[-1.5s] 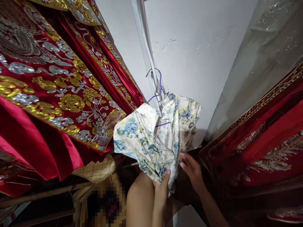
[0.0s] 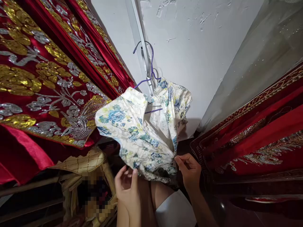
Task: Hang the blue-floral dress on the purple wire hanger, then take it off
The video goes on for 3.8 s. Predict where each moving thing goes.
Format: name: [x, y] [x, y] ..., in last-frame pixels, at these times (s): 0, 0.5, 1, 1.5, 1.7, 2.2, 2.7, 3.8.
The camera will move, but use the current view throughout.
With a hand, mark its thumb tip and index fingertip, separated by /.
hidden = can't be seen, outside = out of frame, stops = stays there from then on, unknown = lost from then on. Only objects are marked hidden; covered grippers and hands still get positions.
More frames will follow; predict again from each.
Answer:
blue-floral white dress: [147, 134] [167, 122] [159, 124] [163, 126] [163, 118] [161, 127] [166, 172] [159, 153]
left hand: [136, 170]/[128, 168] [168, 160]/[170, 164] [162, 144]/[164, 140] [149, 98]/[151, 102] [118, 86]/[122, 89] [118, 127]/[119, 128] [159, 139]/[163, 141] [136, 162]/[129, 170]
right hand: [176, 157]/[177, 162] [168, 137]/[174, 143] [164, 105]/[170, 110] [158, 105]/[161, 111] [158, 118]/[161, 123] [169, 137]/[172, 142] unknown

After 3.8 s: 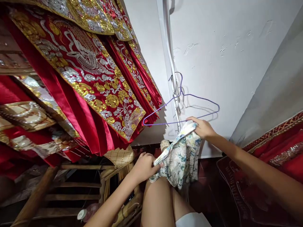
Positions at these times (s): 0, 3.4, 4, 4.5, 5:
blue-floral white dress: [181, 158] [182, 143] [176, 141] [182, 134] [188, 133]
right hand: [192, 127]/[186, 122] [209, 167]/[193, 168] [189, 158]/[190, 170] [186, 166]/[190, 178] [185, 116]/[184, 121]

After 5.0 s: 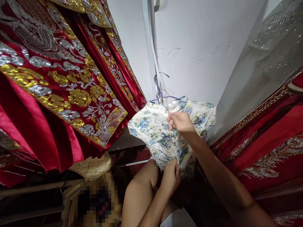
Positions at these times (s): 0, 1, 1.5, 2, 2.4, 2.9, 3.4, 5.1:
blue-floral white dress: [171, 134] [161, 125] [172, 144] [177, 177] [169, 161] [163, 166] [169, 145] [178, 139]
left hand: [179, 168]/[179, 171] [117, 114]/[120, 114] [141, 140]/[141, 143] [179, 159]/[182, 149] [156, 161]/[148, 168] [145, 167]/[142, 173] [140, 130]/[141, 134] [140, 114]/[138, 118]
right hand: [169, 117]/[168, 123] [169, 136]/[176, 144] [184, 166]/[191, 180] unknown

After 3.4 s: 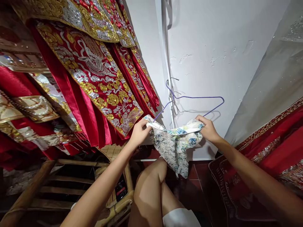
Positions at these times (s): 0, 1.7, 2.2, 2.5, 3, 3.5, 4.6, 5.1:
blue-floral white dress: [176, 142] [185, 138] [176, 127] [151, 177] [141, 185] [151, 186] [180, 149] [169, 143]
purple wire hanger: [180, 106] [172, 104] [159, 103] [135, 153] [136, 154] [144, 162] [182, 113] [169, 110]
left hand: [151, 126]/[152, 130] [152, 113]/[151, 117] [144, 111]/[146, 112] [139, 128]/[140, 131] [155, 147]/[152, 141] [164, 149]/[160, 151] unknown
right hand: [197, 129]/[196, 127] [215, 110]/[203, 113] [203, 92]/[189, 93] outside/[148, 208] [164, 151]/[153, 148] [157, 153]/[164, 156] [220, 115]/[219, 122] [211, 116]/[206, 120]

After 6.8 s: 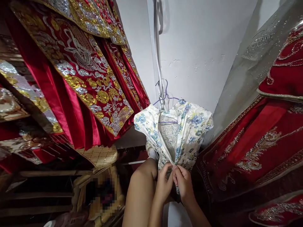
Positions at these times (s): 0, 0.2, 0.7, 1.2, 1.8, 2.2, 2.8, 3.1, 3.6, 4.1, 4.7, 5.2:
blue-floral white dress: [174, 139] [175, 139] [172, 136] [168, 133] [170, 134] [168, 134] [167, 133] [171, 139] [174, 132] [167, 128] [173, 144] [174, 160]
left hand: [174, 169]/[175, 168] [175, 165]/[177, 168] [171, 167]/[173, 170] [171, 170]/[172, 175] [171, 173]/[173, 176] [169, 175]/[170, 178] [170, 175]/[172, 177] [174, 168]/[175, 171] [169, 111]/[169, 112] [133, 128]/[133, 132] [153, 136]/[152, 139] [175, 148]/[179, 140]
right hand: [173, 164]/[175, 178] [175, 162]/[177, 176] [175, 149]/[177, 157] [169, 164]/[173, 166] [174, 167]/[174, 168] [169, 169]/[173, 174] [170, 137]/[171, 144] [166, 107]/[165, 111] [170, 113]/[170, 120] [175, 139]/[176, 146] [177, 162]/[181, 169] [172, 133]/[165, 145]

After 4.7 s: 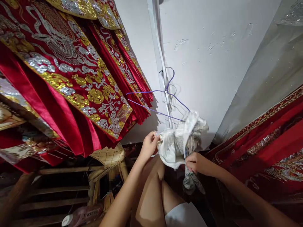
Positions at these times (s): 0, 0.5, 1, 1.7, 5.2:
blue-floral white dress: [182, 144] [185, 168] [174, 153] [173, 136] [163, 138]
purple wire hanger: [163, 102] [163, 102] [163, 102] [182, 101] [170, 104]
left hand: [160, 136]/[159, 139] [186, 153]/[190, 143] [154, 168]/[150, 170] [147, 120]/[150, 119] unknown
right hand: [188, 164]/[192, 172] [181, 133]/[173, 148] [179, 115]/[175, 104] [195, 121]/[195, 123] [183, 152]/[181, 156]

